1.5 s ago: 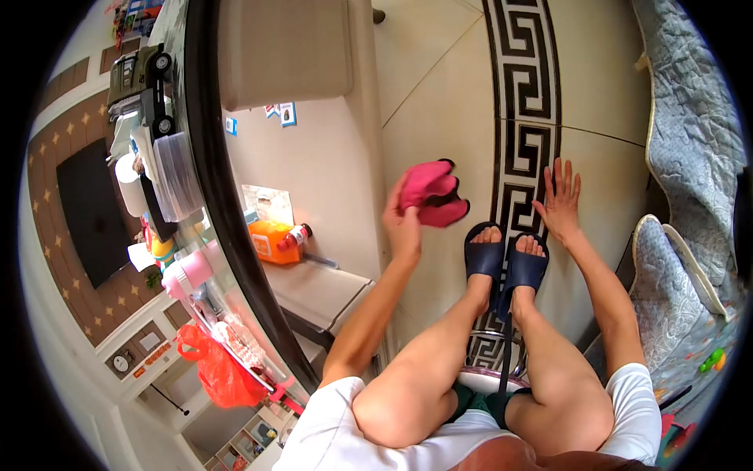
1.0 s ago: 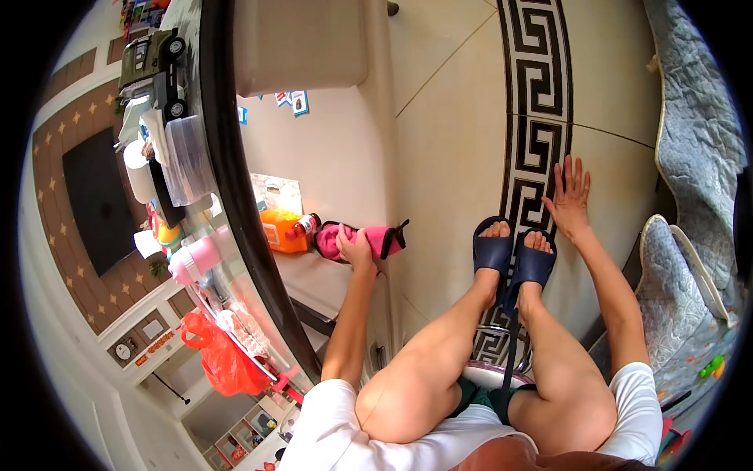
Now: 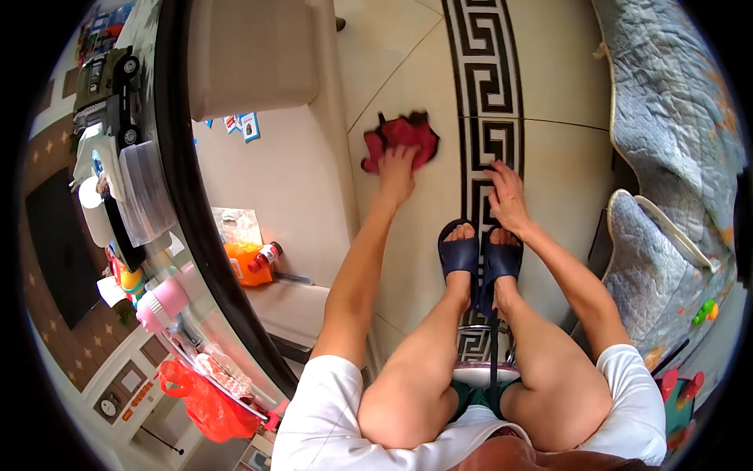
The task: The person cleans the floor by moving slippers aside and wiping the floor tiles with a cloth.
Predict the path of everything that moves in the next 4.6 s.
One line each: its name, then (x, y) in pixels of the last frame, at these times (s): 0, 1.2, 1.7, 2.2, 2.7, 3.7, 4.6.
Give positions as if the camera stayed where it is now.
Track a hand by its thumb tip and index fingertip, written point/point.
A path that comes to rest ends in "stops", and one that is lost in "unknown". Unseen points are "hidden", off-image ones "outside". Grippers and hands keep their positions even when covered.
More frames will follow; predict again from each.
pink and black cleaning cloth: (401, 140) (396, 161) (383, 78) (373, 27) (374, 26) outside outside
left hand: (406, 170)/(416, 147) (372, 150)/(378, 136) (403, 100)/(378, 69) (391, 39)/(372, 16) (394, 38)/(377, 14) outside outside
right hand: (494, 191)/(488, 172) (521, 174)/(515, 166) (527, 136)/(519, 120) (478, 85)/(466, 72) (501, 20)/(491, 11) (488, 8)/(481, 6) (495, 17)/(484, 13)

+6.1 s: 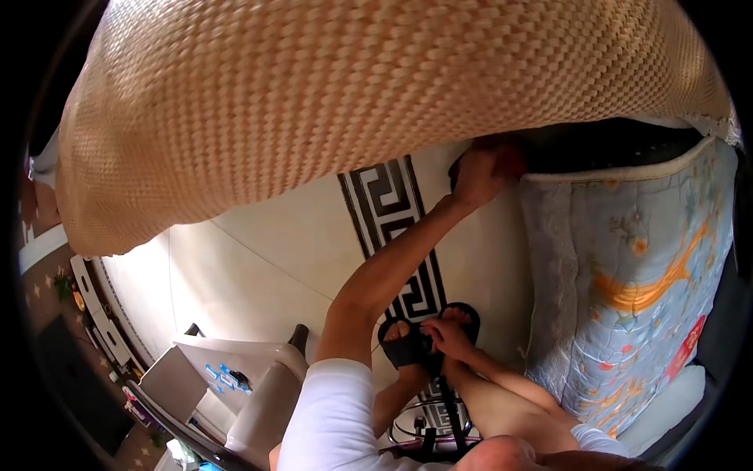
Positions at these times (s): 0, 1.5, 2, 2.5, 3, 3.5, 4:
pink and black cleaning cloth: (500, 161) (473, 227) (483, 207) (505, 305) (500, 239) (480, 256) (492, 348)
left hand: (507, 167)/(522, 147) (460, 216)/(483, 194) (500, 219)/(517, 210) (520, 320)/(531, 315) (479, 245)/(509, 236) (462, 269)/(492, 260) (491, 358)/(502, 357)
right hand: (429, 327)/(423, 324) (428, 333)/(423, 326) (430, 335)/(424, 328) (430, 322)/(428, 315) (428, 336)/(429, 328) (427, 359)/(420, 353) (436, 412)/(425, 405)

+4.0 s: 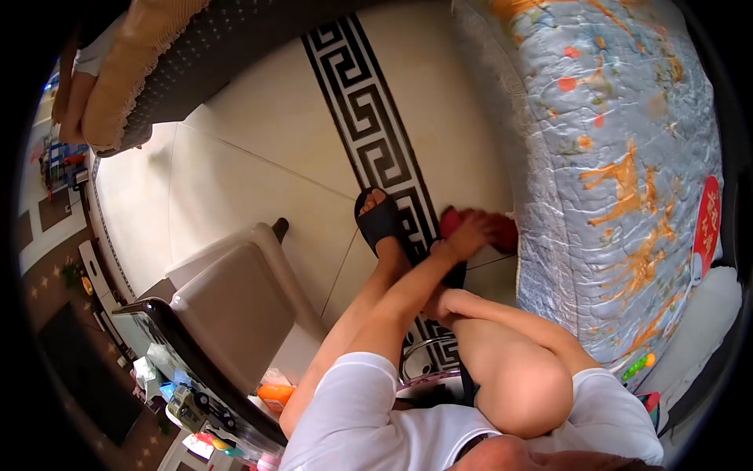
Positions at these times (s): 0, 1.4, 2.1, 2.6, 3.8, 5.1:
pink and black cleaning cloth: (482, 230) (331, 141) (360, 194) (378, 251) (388, 260) (444, 84)
left hand: (484, 243)/(497, 241) (318, 160)/(328, 135) (345, 214)/(355, 186) (364, 265)/(383, 244) (376, 261)/(382, 239) (442, 96)/(462, 72)
right hand: (426, 312)/(414, 307) (422, 307)/(411, 303) (422, 313)/(414, 305) (433, 310)/(426, 306) (437, 339)/(427, 336) (450, 328)/(438, 322)

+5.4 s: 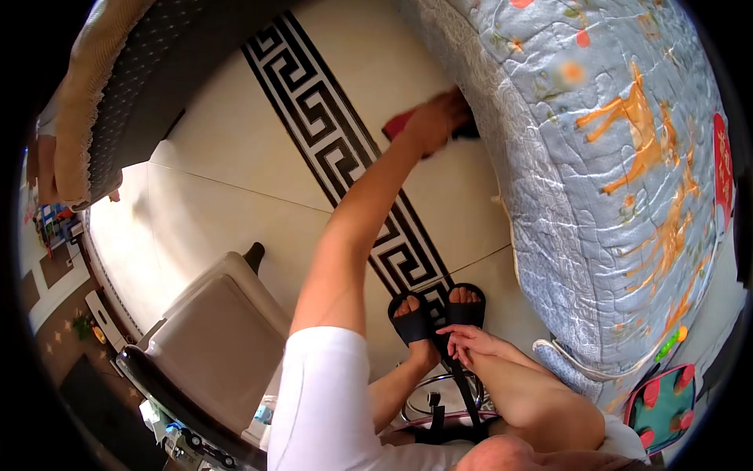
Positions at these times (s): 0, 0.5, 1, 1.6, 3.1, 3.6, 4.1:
pink and black cleaning cloth: (433, 121) (460, 249) (413, 206) (394, 184) (469, 309) (480, 386) (526, 322)
left hand: (448, 125)/(471, 112) (430, 260)/(462, 237) (407, 220)/(416, 197) (372, 192)/(388, 154) (464, 306)/(481, 268) (461, 382)/(486, 381) (401, 345)/(408, 337)
right hand: (452, 339)/(438, 334) (449, 342)/(436, 336) (449, 339)/(436, 333) (450, 339)/(438, 334) (469, 359)/(481, 322) (489, 381)/(476, 364) (523, 336)/(542, 325)

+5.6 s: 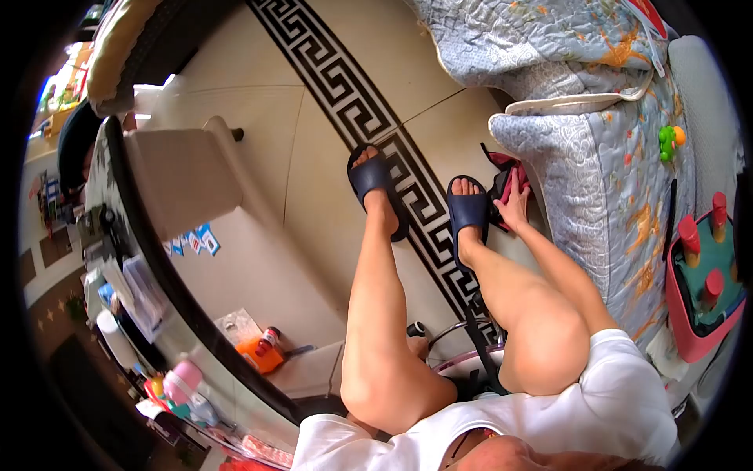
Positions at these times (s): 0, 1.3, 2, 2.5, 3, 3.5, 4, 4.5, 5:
pink and black cleaning cloth: (507, 183) (481, 141) (402, 150) (416, 120) (414, 87) (441, 191) (434, 70) (517, 200) (421, 209)
left hand: (371, 151)/(374, 151) (411, 256)/(414, 249) (426, 251)/(429, 246) stops
right hand: (495, 203)/(517, 167) (464, 138)/(492, 113) (430, 162)/(402, 151) (424, 117)/(419, 91) (411, 99)/(398, 78) (450, 193)/(435, 177) (439, 79)/(426, 61) (511, 195)/(527, 183) (421, 214)/(425, 192)

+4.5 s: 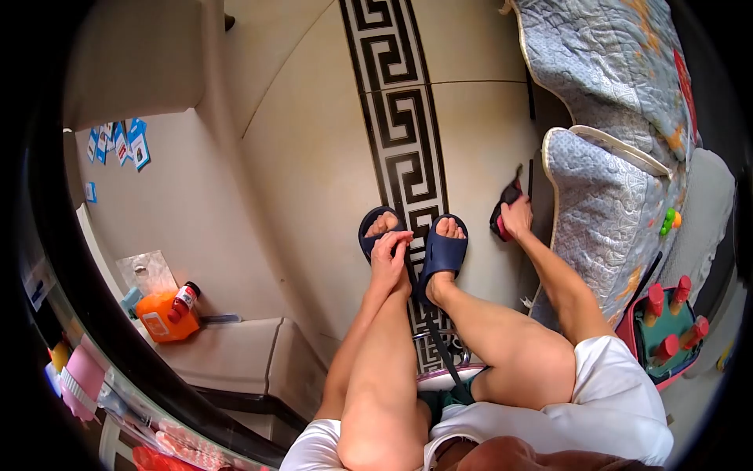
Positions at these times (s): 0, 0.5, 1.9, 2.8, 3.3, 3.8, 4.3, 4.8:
pink and black cleaning cloth: (507, 210) (416, 184) (350, 92) (405, 53) (302, 108) (356, 117) (287, 71) (296, 239)
right hand: (504, 203)/(522, 197) (414, 190)/(426, 168) (367, 101)/(341, 82) (421, 62)/(418, 34) (312, 123)/(289, 106) (366, 127)/(353, 96) (276, 96)/(265, 64) (301, 271)/(295, 273)

